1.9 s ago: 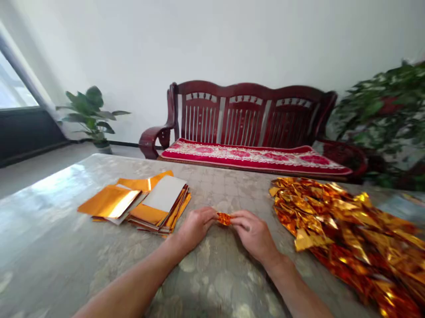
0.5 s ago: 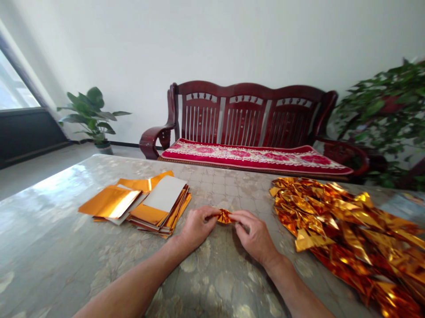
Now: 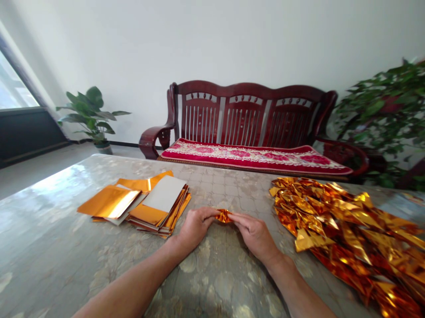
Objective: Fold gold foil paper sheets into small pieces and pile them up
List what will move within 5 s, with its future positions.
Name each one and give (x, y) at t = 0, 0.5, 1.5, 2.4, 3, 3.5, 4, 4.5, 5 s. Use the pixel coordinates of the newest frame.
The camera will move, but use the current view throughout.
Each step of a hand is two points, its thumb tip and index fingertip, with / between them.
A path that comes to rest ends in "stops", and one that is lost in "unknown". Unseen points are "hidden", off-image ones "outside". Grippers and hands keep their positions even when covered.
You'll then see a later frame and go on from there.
small folded gold foil piece: (223, 216) (224, 218) (224, 220) (223, 221) (224, 220) (224, 221) (223, 224) (223, 228) (224, 228)
left hand: (215, 217)/(224, 215) (219, 221)/(227, 218) (217, 219)/(223, 223) (218, 221)/(217, 229) (219, 221)/(218, 228) (218, 220)/(216, 226) (221, 224)/(216, 230) (218, 229)/(217, 233) (218, 233)/(217, 237)
right hand: (238, 221)/(225, 217) (235, 222)/(224, 218) (232, 222)/(223, 218) (228, 222)/(221, 221) (230, 222)/(223, 221) (234, 224)/(230, 231) (232, 225)/(228, 233) (231, 228)/(226, 235) (230, 232)/(225, 239)

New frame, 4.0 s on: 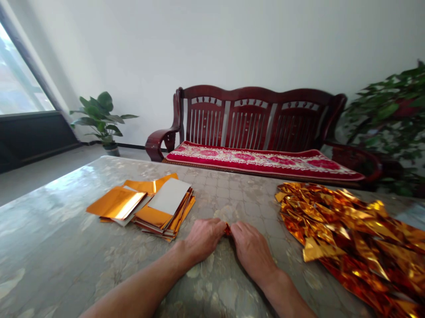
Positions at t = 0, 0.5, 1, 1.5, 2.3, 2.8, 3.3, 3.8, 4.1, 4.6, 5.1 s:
left hand: (225, 229)/(220, 235) (222, 234)/(221, 238) (222, 239)/(221, 243) (222, 230)/(218, 237) (229, 234)/(225, 237) (224, 212)/(224, 217) (231, 218)/(226, 228) (231, 218)/(226, 227) (232, 218)/(225, 227) (227, 216)/(224, 222) unknown
right hand: (236, 231)/(233, 238) (235, 234)/(231, 241) (234, 238)/(229, 245) (241, 227)/(239, 232) (238, 223)/(235, 225) (241, 223)/(238, 226) (235, 227)/(231, 225) (237, 227)/(232, 227) (238, 228)/(233, 228) (245, 225)/(241, 218) (243, 227)/(233, 227)

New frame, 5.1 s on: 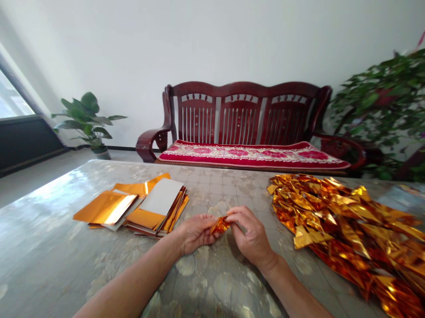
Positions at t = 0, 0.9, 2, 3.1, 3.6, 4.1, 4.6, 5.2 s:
small folded gold foil piece: (220, 225) (221, 217) (222, 221) (227, 210) (305, 201) (371, 213) hidden hidden
pile of folded gold foil pieces: (346, 231) (346, 231) (346, 231) (346, 231) (346, 231) (346, 231) (372, 246) (413, 254)
right hand: (235, 221)/(225, 222) (235, 221)/(224, 219) (227, 223)/(219, 222) (241, 214)/(233, 212) (299, 195)/(297, 193) (369, 207)/(367, 199) (267, 214)/(263, 207) (305, 218)/(300, 213)

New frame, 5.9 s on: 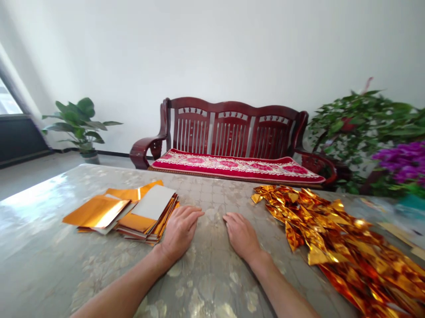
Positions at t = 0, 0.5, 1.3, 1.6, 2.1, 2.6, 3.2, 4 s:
single gold foil sheet with pale back: hidden hidden hidden hidden hidden (204, 200) (221, 216) (224, 217)
bunch of pale-backed gold foil sheets: (149, 208) (149, 208) (149, 208) (152, 204) (149, 198) (189, 216) (203, 249) (152, 211)
left hand: (197, 217)/(204, 213) (156, 206)/(161, 198) (154, 208)/(154, 211) (157, 222)/(155, 213) (150, 204)/(148, 211) (176, 203)/(177, 209) (194, 226)/(197, 229) (136, 200)/(140, 193)
right hand: (231, 222)/(224, 218) (231, 222)/(225, 218) (231, 221)/(224, 218) (231, 222)/(224, 217) (231, 222)/(224, 218) (232, 210)/(226, 202) (229, 214)/(223, 207) (237, 211)/(235, 212)

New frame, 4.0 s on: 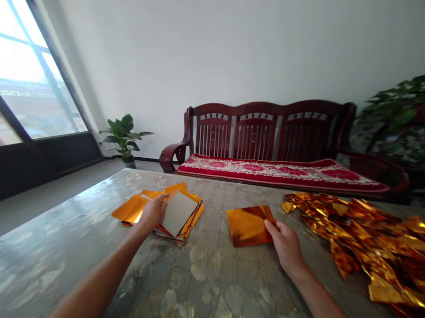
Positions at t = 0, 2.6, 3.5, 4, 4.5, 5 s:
loose bunch of gold foil sheets: (131, 209) (129, 173) (145, 199) (146, 201) (146, 200) (135, 186)
left hand: (165, 202)/(168, 195) (121, 184)/(118, 185) (139, 218)/(151, 206) unknown

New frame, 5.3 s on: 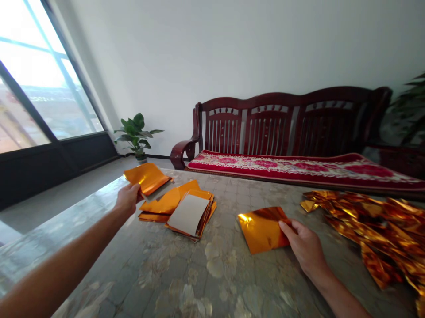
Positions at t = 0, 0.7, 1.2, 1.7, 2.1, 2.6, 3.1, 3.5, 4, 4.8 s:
single gold foil sheet with pale back: (263, 229) (264, 229) (264, 228) (264, 228) (263, 229) (263, 229) (264, 227) (259, 233) (256, 225) (250, 224)
loose bunch of gold foil sheets: (153, 187) (162, 200) stops
right hand: (280, 221)/(278, 222) (281, 221)/(278, 221) (280, 221)/(278, 222) (280, 221)/(277, 221) (280, 221)/(278, 222) (281, 221)/(278, 222) (283, 220)/(278, 220) (274, 239)/(258, 232) (259, 243)/(253, 243) (263, 239)/(260, 245)

